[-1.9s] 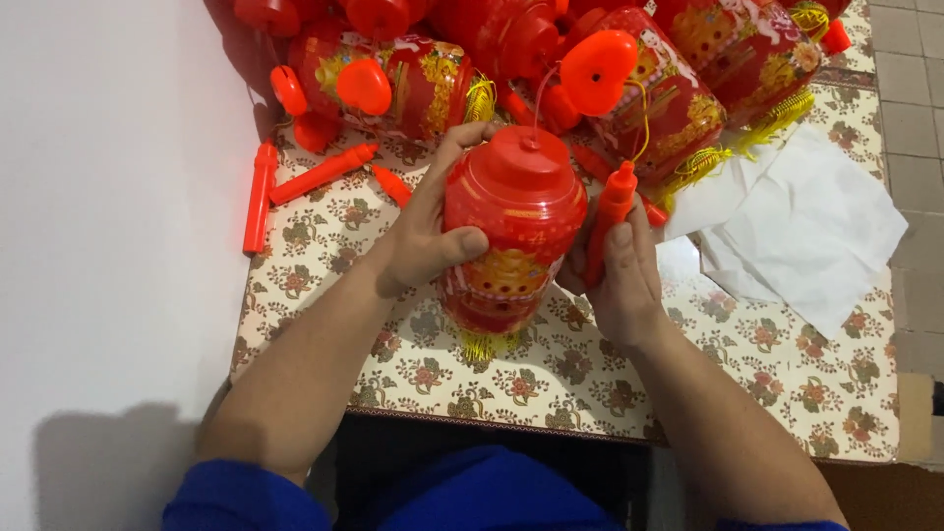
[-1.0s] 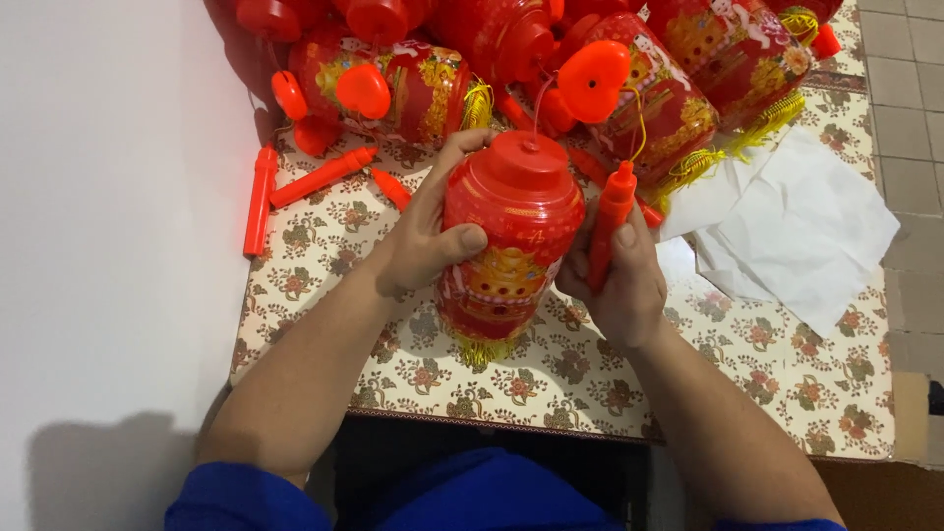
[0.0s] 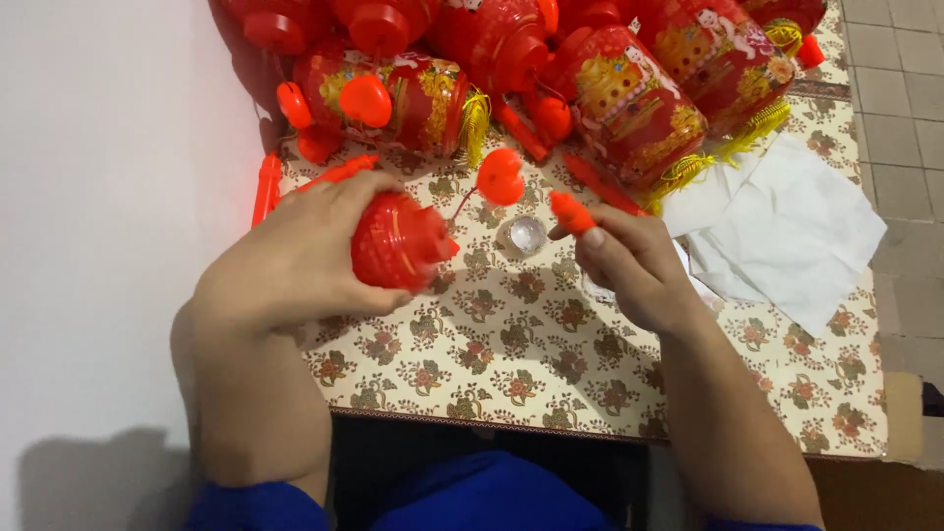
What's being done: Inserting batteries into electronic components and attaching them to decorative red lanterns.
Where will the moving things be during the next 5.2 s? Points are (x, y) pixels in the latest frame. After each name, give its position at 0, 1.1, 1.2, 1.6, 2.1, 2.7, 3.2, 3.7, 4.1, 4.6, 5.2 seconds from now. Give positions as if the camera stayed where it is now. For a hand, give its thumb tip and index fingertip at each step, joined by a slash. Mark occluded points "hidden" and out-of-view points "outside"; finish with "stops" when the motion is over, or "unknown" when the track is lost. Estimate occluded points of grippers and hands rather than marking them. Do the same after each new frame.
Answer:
red lantern with yellow tassel and heart charm: (376, 248) (308, 247) (308, 247) (308, 247) (308, 247) (393, 258) (500, 246) (503, 249) (453, 234) (296, 240) (316, 247)
red plastic handle tube: (586, 227) (570, 255) (569, 254) (570, 253) (573, 240) (616, 205) (605, 231) (596, 236) (588, 230) (555, 257) (565, 273)
red handle cap with wire: (563, 205) (520, 242) (520, 240) (523, 243) (538, 227) (611, 169) (610, 189) (598, 194) (573, 199) (514, 247) hidden
left hand: (403, 301)/(403, 194) (533, 253)/(529, 234) (529, 258)/(527, 230) (526, 249)/(536, 230) (523, 263)/(531, 219) (438, 287)/(430, 175) (484, 215)/(503, 137) (472, 213)/(494, 147) (471, 242)/(469, 143) (455, 291)/(454, 155) (539, 250)/(507, 259)
right hand: (587, 234)/(554, 236) (541, 263)/(535, 233) (542, 261)/(537, 232) (551, 268)/(543, 245) (553, 251)/(541, 239) (617, 216)/(588, 205) (614, 234)/(571, 234) (614, 237)/(564, 248) (595, 234)/(556, 228) (545, 269)/(517, 247) (536, 286)/(517, 260)

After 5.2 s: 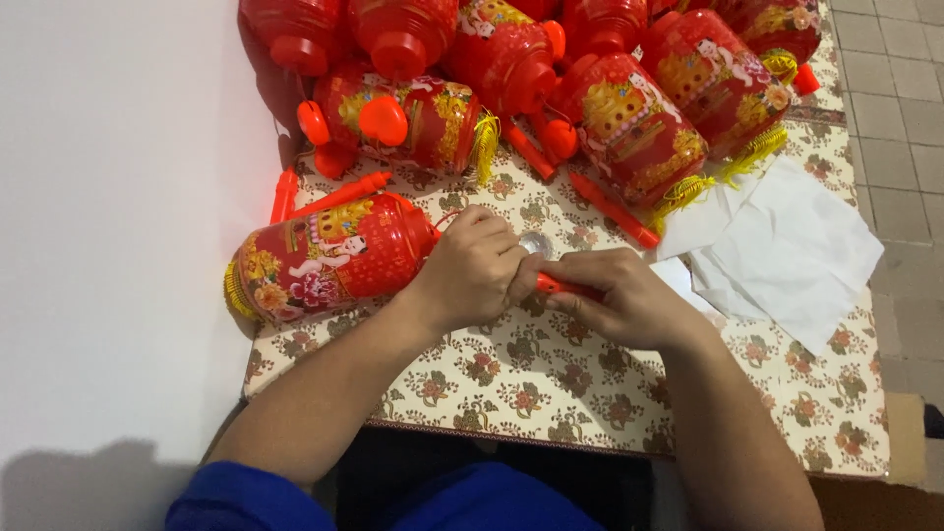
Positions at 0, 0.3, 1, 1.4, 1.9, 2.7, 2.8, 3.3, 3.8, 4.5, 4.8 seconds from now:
red plastic handle tube: (569, 288) (566, 289) (575, 275) (569, 275) (570, 277) (565, 277) (567, 276) (567, 280) (561, 277) (557, 268) (559, 269)
left hand: (545, 265)/(514, 274) (533, 252)/(511, 271) (540, 265)/(524, 274) (540, 261)/(516, 267) (537, 252)/(512, 268) (525, 241)/(506, 266) (525, 242)/(507, 266) (534, 249)/(507, 278) (528, 240)/(504, 274) (521, 234)/(503, 267) (529, 235)/(501, 267)
right hand: (542, 300)/(524, 274) (535, 308)/(524, 262) (553, 283)/(546, 265) (553, 277)/(541, 268) (548, 286)/(544, 269) (548, 279)/(538, 268) (546, 281)/(541, 263) (548, 290)/(545, 262) (545, 285)/(540, 253) (537, 276)/(537, 249) (545, 280)/(543, 249)

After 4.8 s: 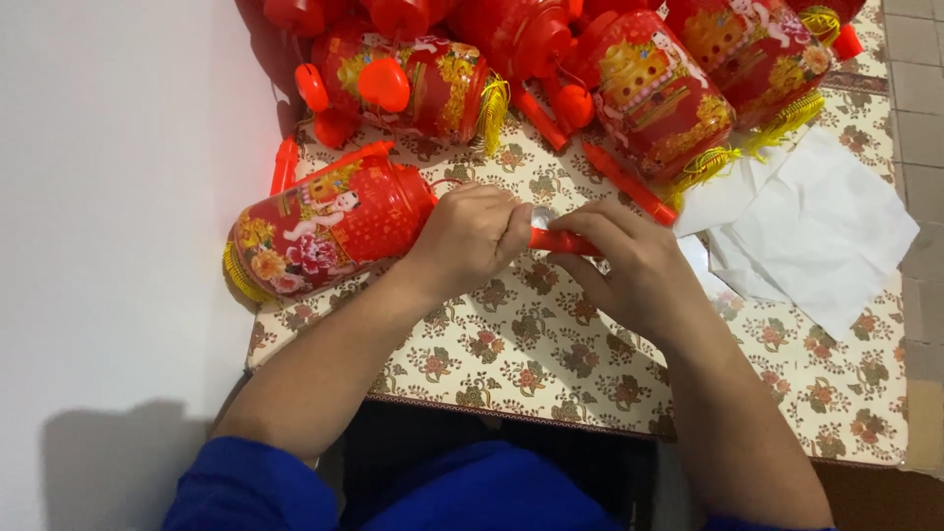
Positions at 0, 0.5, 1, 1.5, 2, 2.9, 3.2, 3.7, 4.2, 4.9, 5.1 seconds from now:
red plastic handle tube: (568, 243) (580, 225) (568, 236) (574, 241) (633, 215) (642, 168) (535, 223) (537, 225) (538, 228) (544, 247) (543, 256)
red handle cap with wire: hidden (530, 246) (531, 266) stops
white and blue battery: hidden hidden hidden hidden hidden (534, 196) (498, 165) (498, 182) (505, 190) (513, 220) (524, 238)
orange and black battery: hidden hidden hidden hidden hidden (490, 183) (464, 170) (463, 175) (470, 184) (476, 217) (486, 236)
left hand: (537, 206)/(508, 241) (542, 215)/(513, 246) (541, 206)/(546, 258) (547, 226)/(554, 256) (562, 238)/(570, 263) (518, 191)/(527, 194) (490, 167)/(519, 150) (491, 174)/(500, 159) (503, 191)/(513, 171) (512, 230)/(528, 204) (526, 249)/(543, 222)
right hand: (553, 254)/(552, 222) (577, 239)/(574, 212) (566, 253)/(554, 219) (560, 260)/(612, 190) (631, 227)/(700, 158) (651, 197)/(686, 207) (550, 237)/(537, 200) (546, 248)/(533, 213) (543, 243)/(533, 211) (533, 259)/(531, 215) (530, 257)/(530, 217)

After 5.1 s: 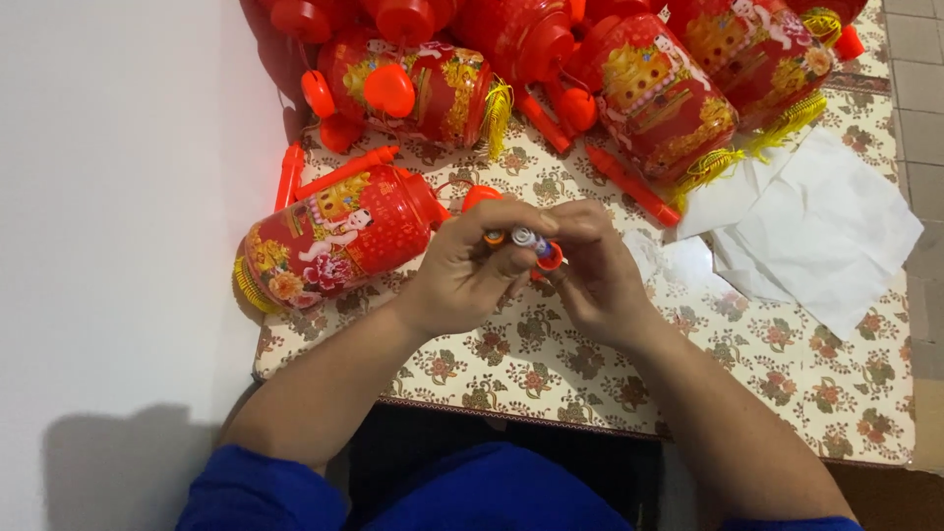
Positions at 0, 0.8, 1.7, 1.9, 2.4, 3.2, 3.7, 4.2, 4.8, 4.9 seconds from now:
white and blue battery: (531, 240) (536, 241) (531, 233) (513, 217) (520, 222) (537, 235) (549, 246) (553, 245) (543, 250) hidden
orange and black battery: (493, 239) (505, 242) (501, 235) (478, 222) (482, 221) (504, 234) (498, 231) (500, 203) (532, 225) (540, 232)
left hand: (533, 251)/(550, 224) (554, 249)/(572, 220) (542, 243)/(559, 216) (523, 227)/(538, 196) (526, 234)/(539, 202) (552, 247)/(566, 217) (546, 240)/(569, 189) (505, 222)/(530, 172) (536, 231)/(536, 193) (545, 240)/(545, 204)
right hand: (536, 260)/(535, 220) (537, 261)/(543, 227) (540, 268)/(546, 235) (539, 266)/(528, 218) (549, 275)/(526, 269) (541, 272)/(528, 274) (549, 269)/(519, 264) (557, 260)/(521, 265) (550, 266)/(515, 258) (553, 264)/(516, 248)

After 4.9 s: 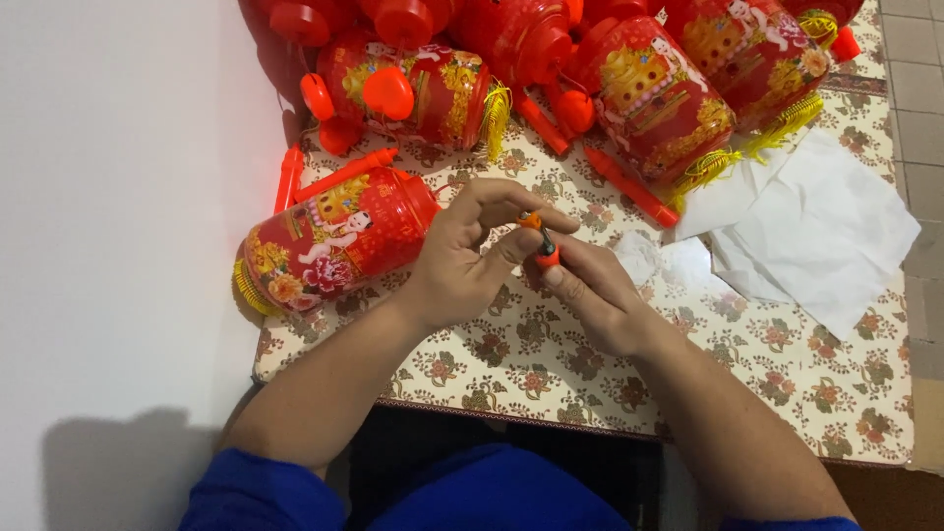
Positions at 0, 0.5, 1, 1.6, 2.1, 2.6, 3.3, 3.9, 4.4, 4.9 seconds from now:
red plastic handle tube: (547, 257) (555, 249) (616, 218) (608, 219) (584, 248) (584, 249) (580, 243) (598, 249) stops
red handle cap with wire: (537, 264) (537, 264) (537, 264) (508, 192) (526, 234) (537, 233) (536, 228) (539, 236) (534, 237) (533, 241)
orange and black battery: (538, 232) (554, 242) (619, 190) hidden hidden hidden hidden hidden hidden hidden
left hand: (544, 240)/(544, 204) (562, 269)/(565, 215) (505, 231)/(540, 229) (513, 208)/(532, 173) (539, 248)/(541, 224) (541, 233)/(547, 231) (541, 229)/(549, 221) (548, 249)/(553, 226) stops
right hand: (552, 264)/(515, 248) (559, 256)/(517, 242) (627, 220)/(588, 188) (609, 221)/(580, 191) (557, 252)/(557, 224) (551, 254)/(563, 237) (555, 248)/(559, 232) (557, 249)/(570, 228) (563, 256)/(574, 229) (567, 244)/(564, 233)

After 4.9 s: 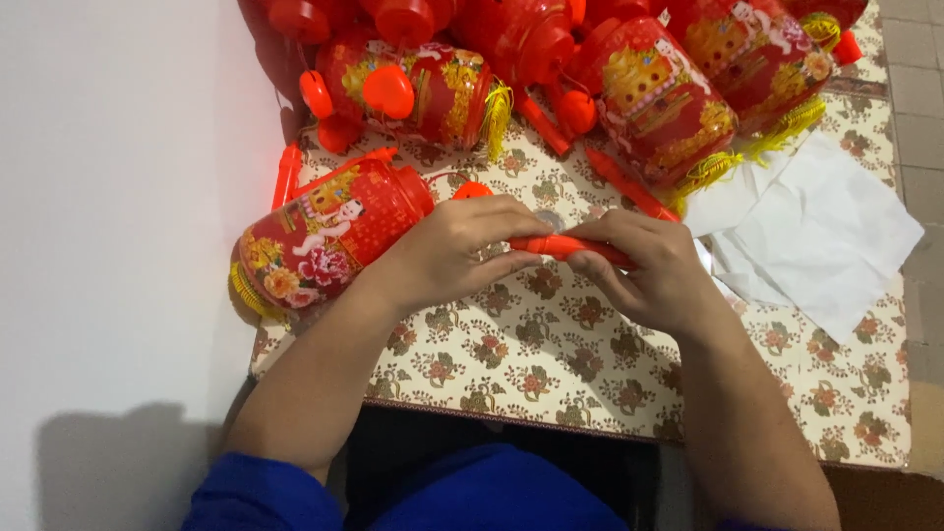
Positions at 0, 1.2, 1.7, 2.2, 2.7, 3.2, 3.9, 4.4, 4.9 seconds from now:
red lantern with yellow tassel and heart charm: (332, 237) (332, 237) (332, 237) (332, 237) (332, 237) (332, 237) (332, 237) (344, 244) (479, 235)
red plastic handle tube: (593, 252) (588, 256) (583, 260) (577, 260) (579, 259) (571, 254) (570, 258) (595, 218) (612, 241)
red handle cap with wire: (533, 245) (534, 250) (533, 253) (529, 256) (535, 253) (547, 252) (536, 260) (574, 191) (618, 199)
left hand: (544, 259)/(551, 236) (543, 263)/(551, 242) (538, 266)/(546, 247) (536, 267)/(543, 250) (535, 266)/(545, 249) (536, 260)/(542, 257) (541, 274)/(542, 254) (417, 291)/(386, 154) (476, 270)/(464, 107)
right hand: (567, 248)/(564, 237) (562, 258)/(564, 253) (549, 279)/(566, 248) (552, 263)/(552, 256) (546, 272)/(548, 252) (556, 252)/(551, 260) (559, 258)/(556, 254) (613, 210)/(586, 203) (616, 250)/(572, 245)

